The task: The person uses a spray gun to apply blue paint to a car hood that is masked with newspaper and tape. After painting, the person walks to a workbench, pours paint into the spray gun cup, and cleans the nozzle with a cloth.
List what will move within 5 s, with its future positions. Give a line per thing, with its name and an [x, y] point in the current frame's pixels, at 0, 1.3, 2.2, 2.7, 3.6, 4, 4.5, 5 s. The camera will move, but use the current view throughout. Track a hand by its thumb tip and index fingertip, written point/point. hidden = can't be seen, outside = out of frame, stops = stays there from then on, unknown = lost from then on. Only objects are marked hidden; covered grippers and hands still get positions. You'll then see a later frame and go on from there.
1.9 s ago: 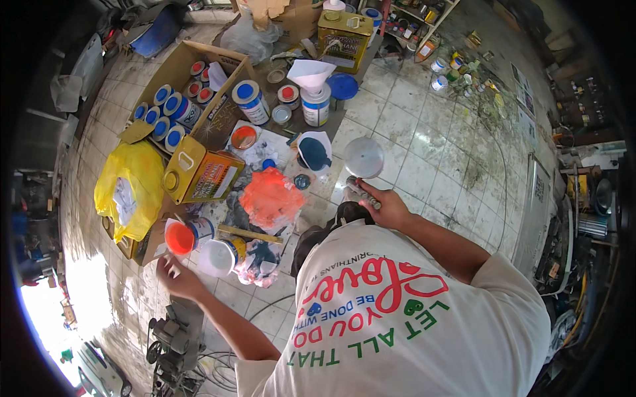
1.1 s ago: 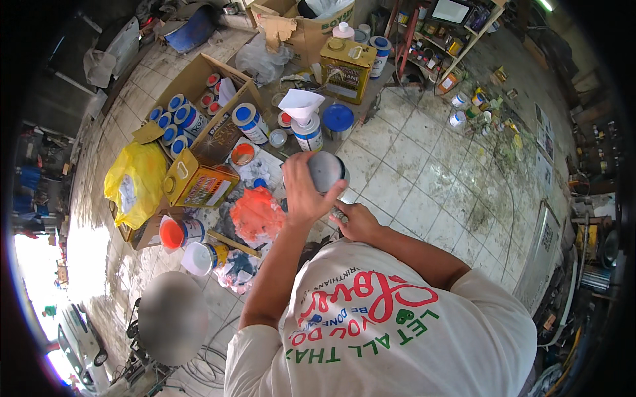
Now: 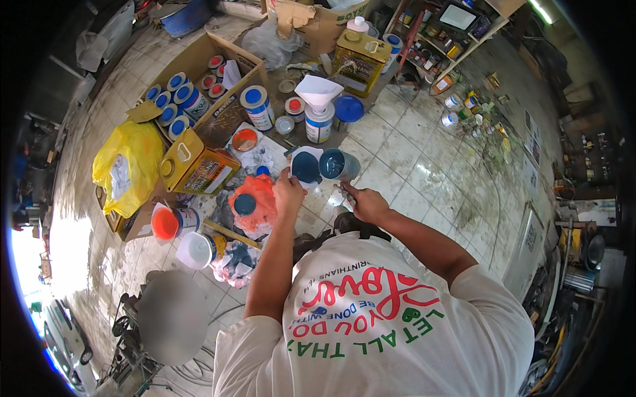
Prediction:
metal spray gun with cup: [345, 175] [338, 174] [340, 166] [339, 164] [337, 161] [338, 159] [337, 164] [347, 174]
paper strainer with blue paint: [305, 167] [268, 164] [274, 169] [275, 169] [276, 168] [276, 168] [281, 166] [282, 162]
left hand: [294, 175]/[291, 170] [257, 177]/[262, 176] [264, 182]/[271, 181] [265, 181]/[273, 180] [267, 181]/[274, 180] [267, 181]/[275, 181] [270, 179]/[277, 177] [271, 175]/[277, 173]
right hand: [358, 207]/[345, 185] [347, 207]/[339, 189] [353, 196]/[347, 181] [350, 189]/[351, 182] [346, 185]/[351, 181] [348, 179]/[353, 177] [340, 192]/[337, 178] [343, 199]/[342, 182]

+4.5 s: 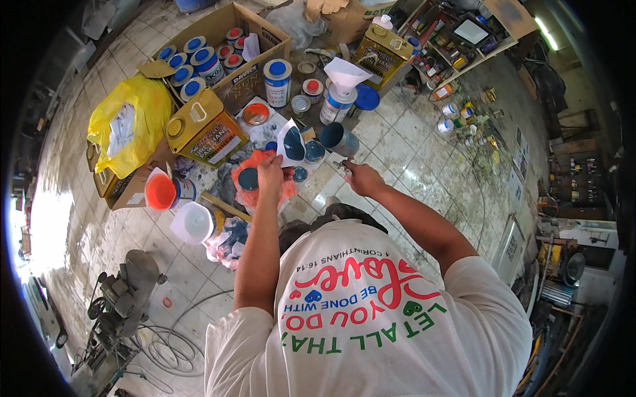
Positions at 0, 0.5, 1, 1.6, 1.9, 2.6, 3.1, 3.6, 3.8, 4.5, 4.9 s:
metal spray gun with cup: [346, 149] [356, 159] [358, 169] [362, 176] [361, 177] [358, 190] [344, 170] [339, 171] [342, 159] [341, 141] [343, 158]
paper strainer with blue paint: [292, 144] [293, 140] [310, 144] [284, 140] [238, 169] [263, 144] stops
yellow rectangular thinner can: [206, 129] [206, 129] [206, 129] [206, 129] [206, 129] [206, 129] [203, 127] [212, 124] [213, 107] [295, 144] [318, 146]
left hand: [280, 156]/[286, 155] [282, 152]/[287, 151] [293, 152]/[296, 149] [265, 153]/[270, 151] [227, 179]/[234, 180] [253, 180]/[218, 159] [206, 150]/[186, 141] [217, 147]/[186, 130] [219, 134]/[179, 113] [275, 164]/[271, 75] [302, 166]/[312, 80]
right hand: [347, 177]/[345, 163] [349, 183]/[350, 167] [352, 193]/[354, 174] [351, 196]/[355, 177] [351, 198]/[354, 178] [348, 212]/[351, 191] [336, 200]/[334, 177] [338, 203]/[334, 182] [342, 192]/[336, 172] [362, 176]/[346, 156] [351, 195]/[341, 173]

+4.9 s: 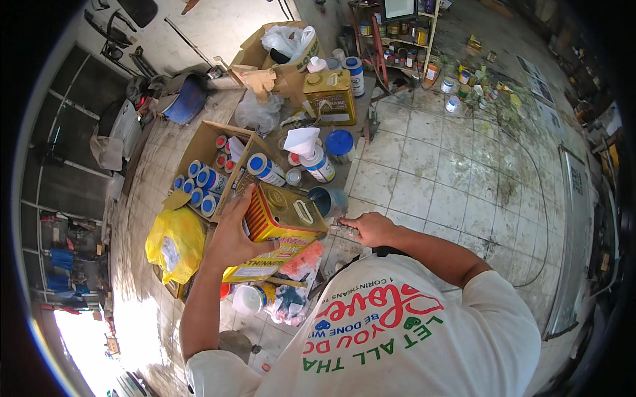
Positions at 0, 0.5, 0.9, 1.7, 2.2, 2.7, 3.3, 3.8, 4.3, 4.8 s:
metal spray gun with cup: [336, 209] [333, 204] [328, 210] [336, 228] [338, 228] [339, 243] [346, 244] [337, 252] [440, 201] [504, 180]
round gray cup lid with blue inside: [278, 253] [278, 253] [278, 253] [278, 253] [281, 249] [281, 231] [309, 228] [327, 236] [443, 181] [517, 159]
yellow rectangular thinner can: [275, 228] [274, 230] [227, 222] [233, 239] stops
pale pink rag with blue stains: [288, 304] [288, 304] [288, 304] [288, 304] [288, 304] [288, 304] [288, 304] [288, 304] [279, 304] [303, 310]
left hand: [274, 245]/[251, 185] [267, 254]/[234, 199] [238, 233]/[200, 230] [244, 245]/[216, 260] [299, 250]/[273, 249] [306, 236]/[279, 217] [333, 237]/[312, 229] [323, 268]/[301, 251] [273, 306]/[263, 310] [315, 291]/[302, 296]
right hand: [356, 237]/[341, 222] [343, 233]/[334, 216] [344, 235]/[330, 222] [351, 252]/[338, 240] [349, 255]/[339, 240] [353, 265]/[345, 252] [352, 260]/[344, 247] [345, 275]/[338, 262] [436, 230]/[434, 215] [505, 204]/[501, 191]

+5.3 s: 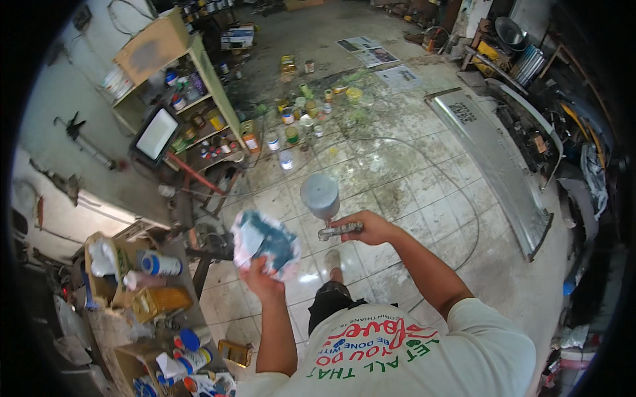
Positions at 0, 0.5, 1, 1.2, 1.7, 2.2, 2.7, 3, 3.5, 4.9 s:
metal spray gun with cup: [327, 212] [389, 140] [378, 60] [354, 32] [346, 17] outside outside [324, 2] [284, 14] [216, 44]
round gray cup lid with blue inside: [319, 191] [340, 83] [350, 33] [352, 21] [345, 9] hidden hidden hidden hidden [209, 44]
pale pink rag with blue stains: [265, 244] [390, 54] outside outside outside outside outside outside outside [216, 30]
left hand: [261, 258]/[250, 250] [392, 100]/[386, 83] [369, 30]/[358, 26] [346, 10]/[351, 12] [335, 9]/[338, 14] outside outside outside [271, 6]/[265, 7] [214, 36]/[215, 43]
right hand: [344, 239]/[332, 225] [387, 143]/[384, 137] [376, 63]/[371, 61] [369, 38]/[359, 35] [352, 21]/[347, 20] outside [353, 4]/[352, 4] [324, 6]/[321, 6] [285, 16]/[282, 16] [221, 41]/[218, 44]

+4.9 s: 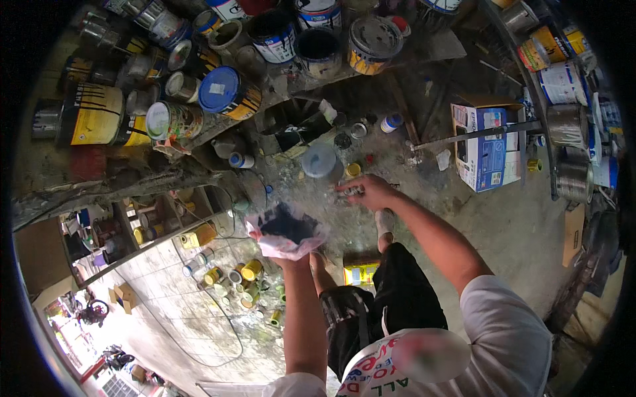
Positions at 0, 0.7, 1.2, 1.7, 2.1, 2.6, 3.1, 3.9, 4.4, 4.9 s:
metal spray gun with cup: [335, 179] [322, 233] [345, 191] [308, 208] [334, 209] [309, 188] [315, 176] [311, 146] [315, 129] [326, 128]
round gray cup lid with blue inside: [319, 160] [321, 218] [349, 168] [301, 188] [332, 190] [299, 177] [299, 163] [288, 190] [289, 193] [322, 220]
pale pink rag with blue stains: [286, 231] [302, 219] [273, 247] [313, 234] [290, 223] [284, 198] [305, 183] [316, 205] [312, 205] [339, 230]
left hand: [253, 226]/[266, 209] [296, 187]/[295, 197] [278, 265]/[259, 231] [308, 216]/[315, 213] [291, 215]/[295, 209] [294, 190]/[273, 173] [311, 172]/[294, 157] [283, 191]/[287, 192] [302, 191]/[272, 191] [336, 219]/[308, 222]
right hand: [346, 198]/[334, 187] [341, 248]/[326, 237] [346, 209]/[342, 197] [319, 227]/[309, 215] [338, 231]/[331, 218] [323, 200]/[313, 191] [329, 195]/[317, 186] [319, 147]/[318, 153] [333, 128]/[313, 145] [335, 122]/[317, 141]

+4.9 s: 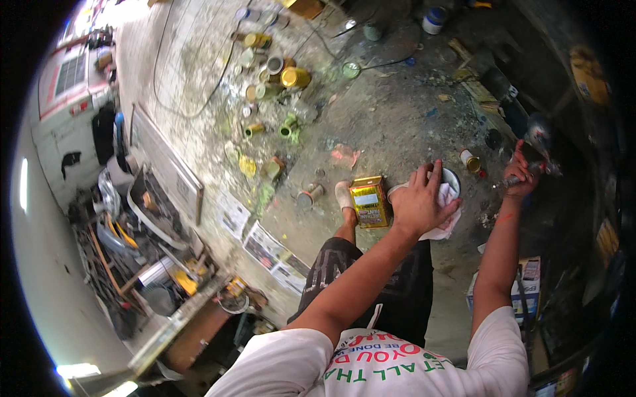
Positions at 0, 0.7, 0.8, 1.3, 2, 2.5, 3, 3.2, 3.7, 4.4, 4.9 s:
metal spray gun with cup: [537, 151] [479, 196] [432, 223] [285, 220] [130, 188] [117, 128] [101, 65] [99, 50] outside hidden hidden
round gray cup lid with blue inside: [447, 183] [222, 241] [200, 274] [183, 278] [123, 218] [94, 145] [84, 110] [90, 91] outside hidden hidden
pale pink rag with blue stains: [442, 211] [243, 263] [216, 289] [196, 283] [133, 229] [100, 155] [90, 115] [94, 95] [113, 8] hidden hidden
left hand: [456, 203]/[437, 161] [217, 242]/[226, 241] [198, 276]/[201, 270] [182, 281]/[186, 272] [124, 222]/[124, 211] [95, 150]/[95, 141] [85, 119]/[87, 109] [92, 94]/[93, 87] [110, 5]/outside unknown
right hand: [543, 164]/[520, 138] [464, 188]/[462, 200] [413, 210]/[415, 221] [278, 221]/[287, 219] [140, 201]/[132, 195] [122, 142]/[119, 134] [102, 76]/[102, 69] [99, 59]/[101, 53] [120, 4]/outside unknown

